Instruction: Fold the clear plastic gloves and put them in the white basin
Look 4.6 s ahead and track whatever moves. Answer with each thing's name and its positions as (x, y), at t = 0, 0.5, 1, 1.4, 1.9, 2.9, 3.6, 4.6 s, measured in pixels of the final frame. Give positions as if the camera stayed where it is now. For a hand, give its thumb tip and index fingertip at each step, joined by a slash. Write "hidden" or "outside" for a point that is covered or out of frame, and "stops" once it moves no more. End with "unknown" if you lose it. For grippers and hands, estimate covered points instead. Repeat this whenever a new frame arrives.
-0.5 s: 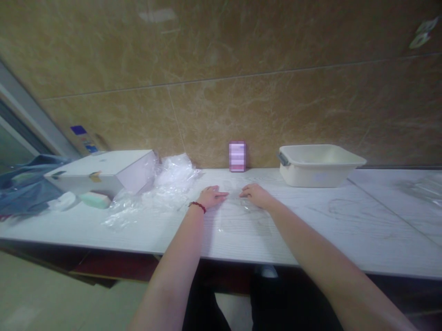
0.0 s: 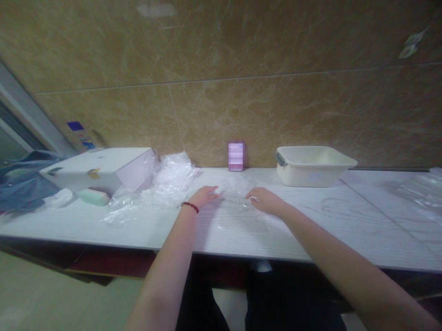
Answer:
clear plastic glove: (236, 208) (239, 215) (241, 218) (242, 219) (241, 209) (239, 206) (243, 207) (237, 207)
left hand: (219, 196)/(219, 188) (222, 233)/(227, 210) (229, 220)/(235, 219) (228, 227)/(234, 226) (225, 208)/(225, 211) (228, 199)/(224, 200) (239, 206)/(239, 199) (241, 221)/(242, 207)
right hand: (253, 201)/(246, 200) (258, 227)/(255, 227) (264, 251)/(253, 226) (259, 233)/(248, 227) (256, 213)/(253, 215) (258, 205)/(254, 197) (256, 208)/(254, 204) (239, 204)/(237, 197)

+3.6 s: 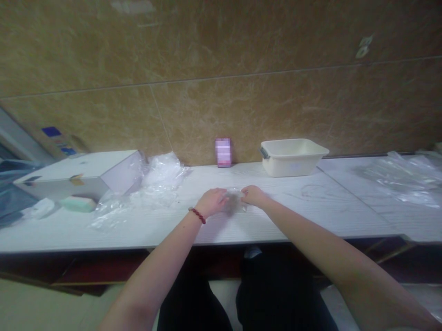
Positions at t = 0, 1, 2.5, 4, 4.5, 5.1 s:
clear plastic glove: (231, 200) (226, 200) (226, 200) (231, 201) (235, 192) (224, 184)
left hand: (226, 199)/(227, 192) (230, 212)/(230, 200) (219, 215)/(220, 192) (232, 219)/(230, 202) (231, 197)/(232, 203) (215, 178)/(220, 177)
right hand: (243, 200)/(242, 196) (228, 197)/(225, 191) (233, 211)/(229, 191) (246, 210)/(244, 212) (244, 179)/(238, 183) (235, 179)/(229, 181)

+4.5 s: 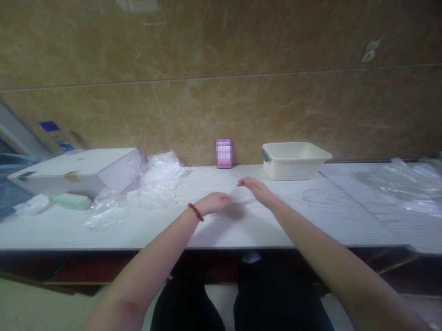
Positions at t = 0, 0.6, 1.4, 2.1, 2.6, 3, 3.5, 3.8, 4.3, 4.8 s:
clear plastic glove: (235, 195) (224, 185) (223, 193) (225, 197) (226, 195) (225, 191) (221, 186) stops
left hand: (230, 199)/(231, 205) (214, 180)/(220, 178) (213, 190)/(217, 184) (209, 186)/(216, 181) (217, 191)/(220, 190) (215, 187)/(218, 186) (210, 183)/(214, 178) stops
right hand: (245, 182)/(238, 185) (235, 181)/(229, 182) (235, 188)/(231, 183) (238, 189)/(235, 186) (236, 185)/(238, 184) (236, 182)/(240, 178) (234, 184)/(232, 186) (234, 184)/(231, 186) (232, 187)/(231, 188) (231, 188)/(231, 188)

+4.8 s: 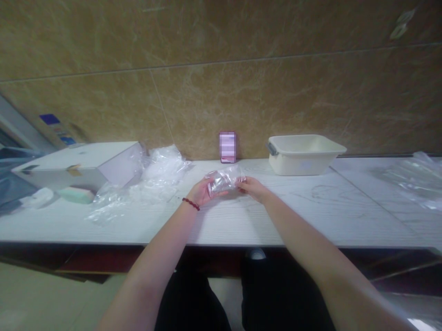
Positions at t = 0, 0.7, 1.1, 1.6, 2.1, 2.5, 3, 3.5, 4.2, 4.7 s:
clear plastic glove: (225, 179) (226, 183) (227, 186) (230, 189) (232, 190) (226, 195) (229, 196) (229, 202) (229, 201) (244, 191)
left hand: (215, 179)/(219, 173) (220, 192)/(224, 176) (220, 193)/(222, 178) (223, 193)/(224, 186) (223, 198)/(226, 188) (224, 197)/(228, 190) (221, 200)/(226, 190) (224, 204)/(232, 193) (224, 189)/(224, 179) (224, 186)/(224, 181)
right hand: (235, 183)/(235, 183) (236, 181)/(238, 183) (236, 183)/(239, 183) (237, 186)/(241, 182) (244, 179)/(240, 174) (228, 193)/(226, 185) (234, 191)/(236, 182) (231, 192)/(229, 190) (232, 200)/(234, 200) (249, 191)/(251, 191)

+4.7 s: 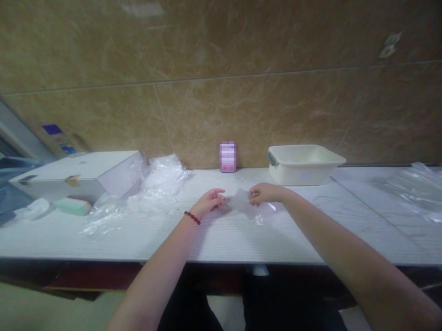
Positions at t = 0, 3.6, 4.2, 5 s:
clear plastic glove: (245, 204) (292, 158) hidden hidden
left hand: (225, 198)/(225, 192) (224, 200)/(226, 200) (219, 197)/(221, 198) (155, 201)/(152, 197)

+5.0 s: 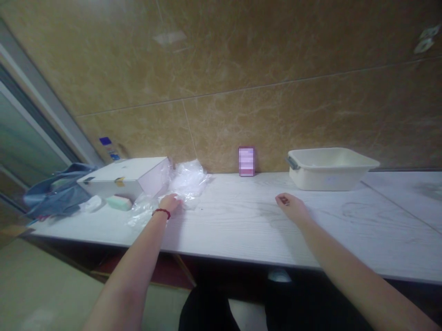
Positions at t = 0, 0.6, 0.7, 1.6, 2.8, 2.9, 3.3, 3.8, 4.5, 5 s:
clear plastic glove: (178, 197) (171, 190) (174, 189) (226, 209) (246, 203) (246, 202) (245, 201) (242, 185) (241, 181) (248, 205)
left hand: (181, 201)/(178, 198) (167, 176)/(165, 178) (166, 178)/(163, 177) (227, 195)/(228, 194) (230, 183)/(228, 184) (229, 182)/(227, 183) (228, 181)/(226, 180) (229, 166)/(226, 166) (227, 182)/(228, 181) (228, 204)/(230, 203)
right hand: (277, 199)/(276, 200) (277, 199)/(277, 200) (277, 199)/(277, 200) (238, 197)/(233, 182) (261, 198)/(266, 196) (262, 197)/(267, 197) (258, 188)/(256, 189) (253, 165)/(253, 166) (261, 185)/(255, 182) (268, 231)/(256, 226)

